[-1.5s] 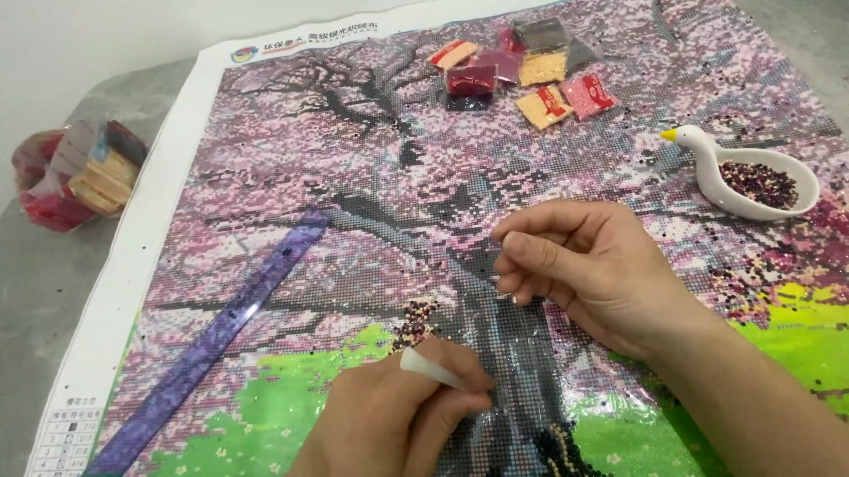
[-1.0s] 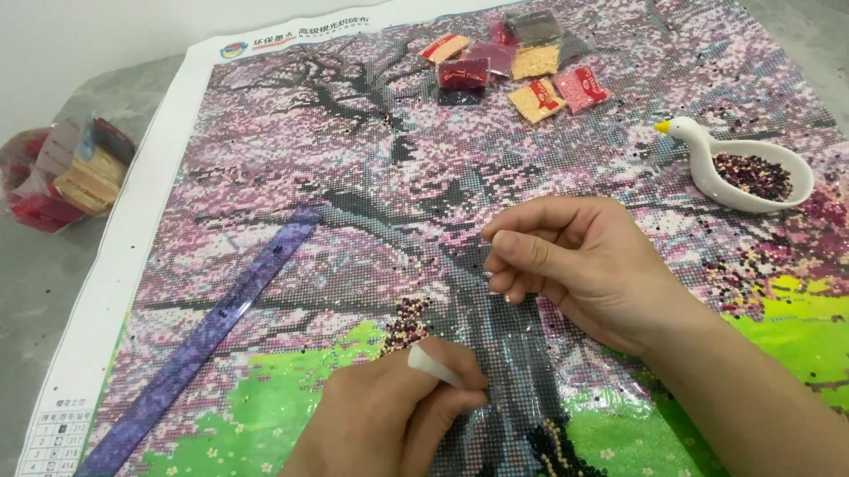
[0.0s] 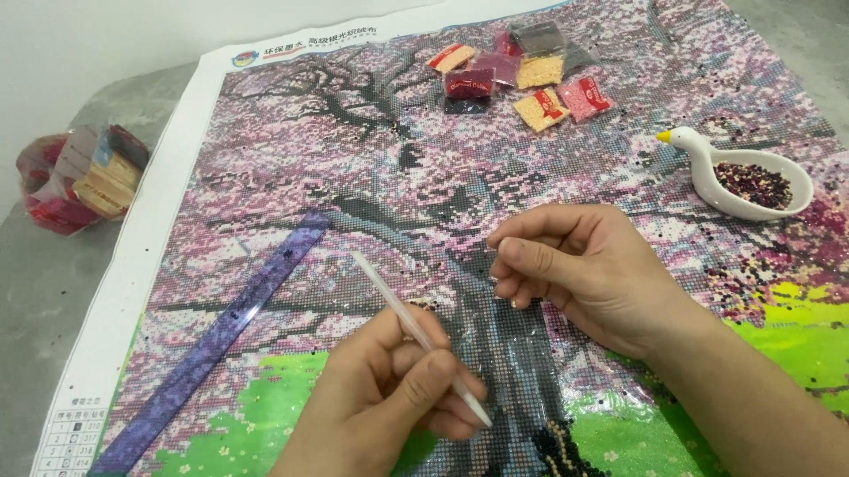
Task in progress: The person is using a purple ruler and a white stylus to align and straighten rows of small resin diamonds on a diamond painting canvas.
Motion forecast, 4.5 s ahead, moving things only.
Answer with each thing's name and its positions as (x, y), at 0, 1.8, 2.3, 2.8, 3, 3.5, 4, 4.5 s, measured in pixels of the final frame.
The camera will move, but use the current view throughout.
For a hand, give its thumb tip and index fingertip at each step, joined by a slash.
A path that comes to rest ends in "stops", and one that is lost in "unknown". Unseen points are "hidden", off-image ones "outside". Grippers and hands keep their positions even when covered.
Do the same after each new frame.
white stylus pen: (422, 339) hidden hidden (413, 476) outside outside outside outside
right hand: (506, 254)/(489, 244) (523, 467)/(546, 390) outside/(502, 457) (439, 475)/(500, 461) outside/(539, 452) outside/(540, 427) outside/(546, 443) outside/(538, 448)

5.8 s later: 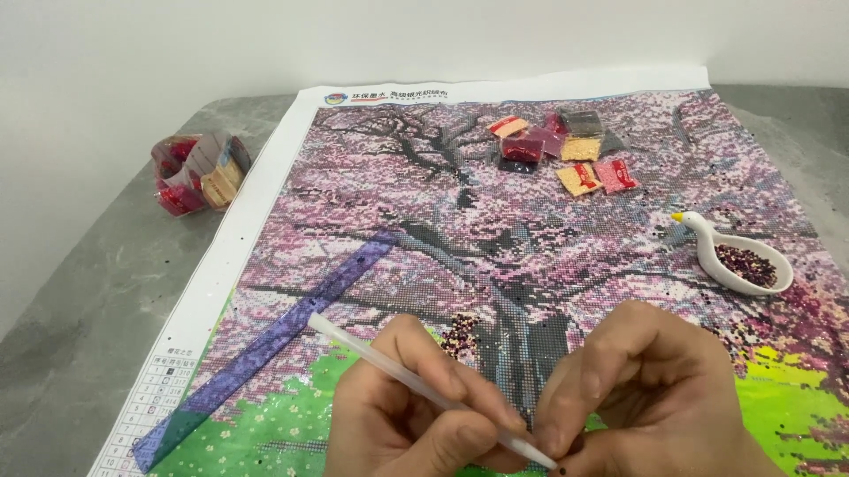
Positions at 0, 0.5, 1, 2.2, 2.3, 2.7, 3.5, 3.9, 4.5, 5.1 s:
white stylus pen: (432, 392) (432, 394) (439, 389) (449, 424) (451, 421) (453, 413) (471, 424) (479, 434) (476, 427) (471, 393)
left hand: (493, 422)/(449, 395) (500, 424)/(453, 397) (500, 416)/(455, 394) (506, 454)/(489, 441) (511, 451)/(495, 441) (510, 443)/(498, 437) (521, 456)/(508, 449) (525, 446)/(517, 456) (524, 466)/(509, 453) (521, 432)/(504, 426)
right hand: (555, 464)/(589, 395) (556, 466)/(587, 393) (550, 467)/(584, 389) (586, 272)/(582, 278) (582, 274)/(579, 280) (579, 274)/(577, 281) (574, 276)/(573, 283) stops

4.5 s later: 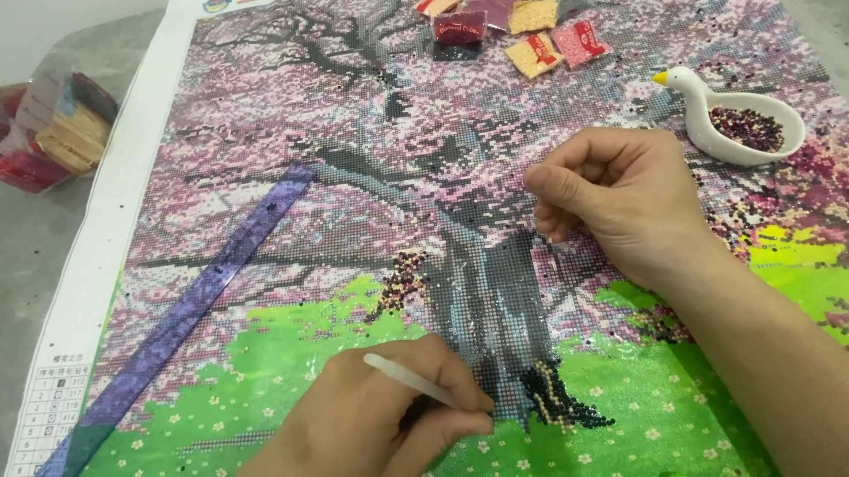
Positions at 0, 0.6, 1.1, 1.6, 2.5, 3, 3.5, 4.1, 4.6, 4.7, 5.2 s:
white stylus pen: (424, 386) (409, 350) (434, 369) (440, 462) (433, 398) (333, 300) stops
purple ruler: (186, 313) (186, 313) (186, 313) (186, 313) (186, 313) (186, 313) (205, 242) (204, 255) outside outside outside
left hand: (486, 422)/(467, 409) (476, 386)/(455, 382) (489, 407)/(469, 396) (501, 443)/(490, 443) (494, 423)/(481, 417) (314, 304)/(281, 276) (243, 282)/(211, 240) (234, 266)/(208, 226) (519, 426)/(508, 381) (524, 427)/(508, 384) (463, 385)/(459, 383)
right hand: (528, 177)/(530, 187) (527, 176)/(527, 184) (527, 176)/(529, 186) (528, 176)/(531, 184) (531, 171)/(534, 182) (517, 195)/(525, 182) (552, 158)/(549, 156) (558, 170)/(550, 179) (575, 420)/(585, 410) (582, 404)/(594, 409) (567, 370)/(605, 416)

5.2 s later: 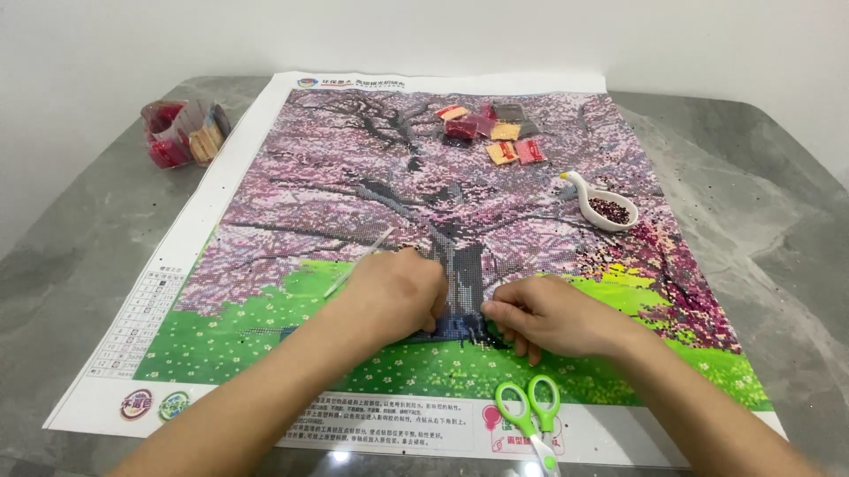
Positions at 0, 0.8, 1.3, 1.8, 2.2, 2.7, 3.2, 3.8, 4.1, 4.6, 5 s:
white stylus pen: (358, 262) (358, 262) (358, 262) (372, 255) (384, 248) (404, 237) (439, 245) (286, 227) (268, 301) (254, 321) (367, 140)
purple ruler: (398, 334) (418, 326) (338, 238) (321, 239) stops
left hand: (429, 321)/(427, 317) (411, 356)/(417, 319) (338, 260)/(328, 241) (369, 277)/(369, 258) (331, 273)/(342, 264) (427, 255)/(428, 246) (457, 265)/(463, 257) (318, 250)/(319, 239) (295, 319)/(299, 313) (282, 337)/(287, 331) (386, 157)/(380, 153)
right hand: (487, 308)/(506, 339) (481, 317)/(505, 333) (459, 430)/(473, 410) (441, 441)/(449, 411) (433, 300)/(433, 278) (450, 297)/(457, 280) (464, 280)/(471, 275) (497, 236)/(486, 236) (484, 176)/(476, 195) (466, 187)/(467, 214) (476, 180)/(472, 196)

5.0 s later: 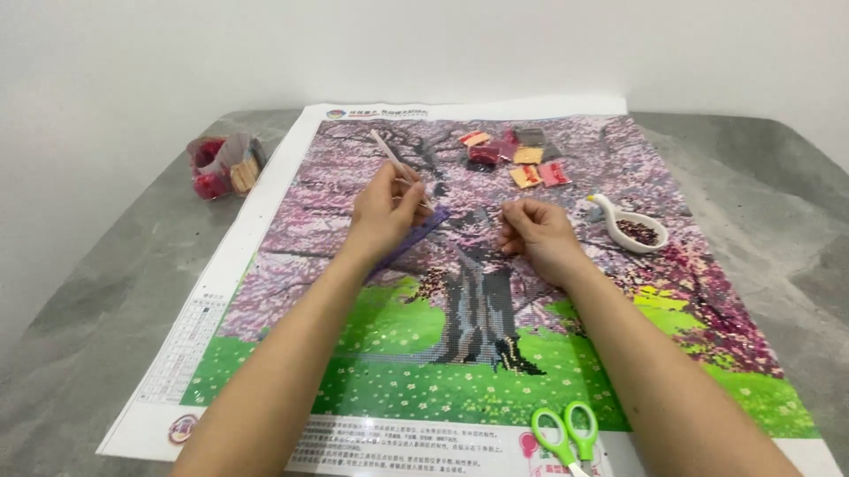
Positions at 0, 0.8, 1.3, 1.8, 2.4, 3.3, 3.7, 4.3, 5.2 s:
white stylus pen: (401, 170) (387, 168) (379, 167) (369, 125) (232, 189) (225, 353) (230, 349) (229, 346) (237, 347)
left hand: (419, 185)/(413, 181) outside (400, 176)/(397, 169) (399, 114)/(398, 112) (254, 191)/(257, 195) (244, 349)/(250, 368) (246, 346)/(254, 356) stops
right hand: (505, 204)/(500, 219) (504, 214)/(504, 218) (503, 209)/(503, 215) (506, 206)/(505, 213) (506, 216)/(506, 224) (542, 222)/(544, 232) (536, 222)/(537, 231) (544, 219)/(543, 227) (529, 215)/(530, 226)

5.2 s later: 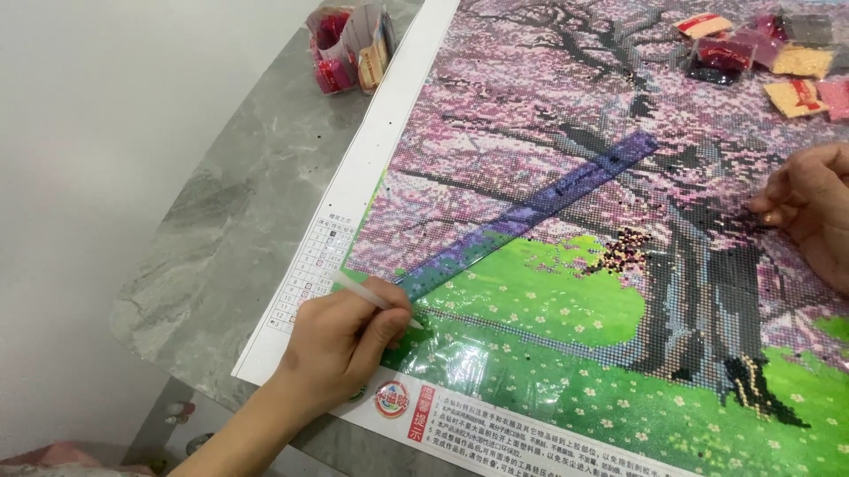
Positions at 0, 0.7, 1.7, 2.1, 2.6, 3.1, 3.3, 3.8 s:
white stylus pen: (378, 301) (377, 288) (304, 236) (341, 293) (435, 396) (328, 295) (324, 301) (396, 320)
left hand: (399, 310)/(403, 322) (399, 300)/(407, 313) (319, 231)/(341, 253) (362, 303)/(382, 318) (494, 443)/(502, 442) (353, 305)/(360, 296) (350, 311)/(360, 304) (424, 328)/(441, 335)
right hand: (792, 163)/(786, 179) (780, 161)/(776, 178) (772, 163)/(766, 177) (757, 184)/(768, 185) (629, 408)/(633, 379) (655, 431)/(635, 398) (591, 413)/(574, 386) (529, 381)/(516, 369)

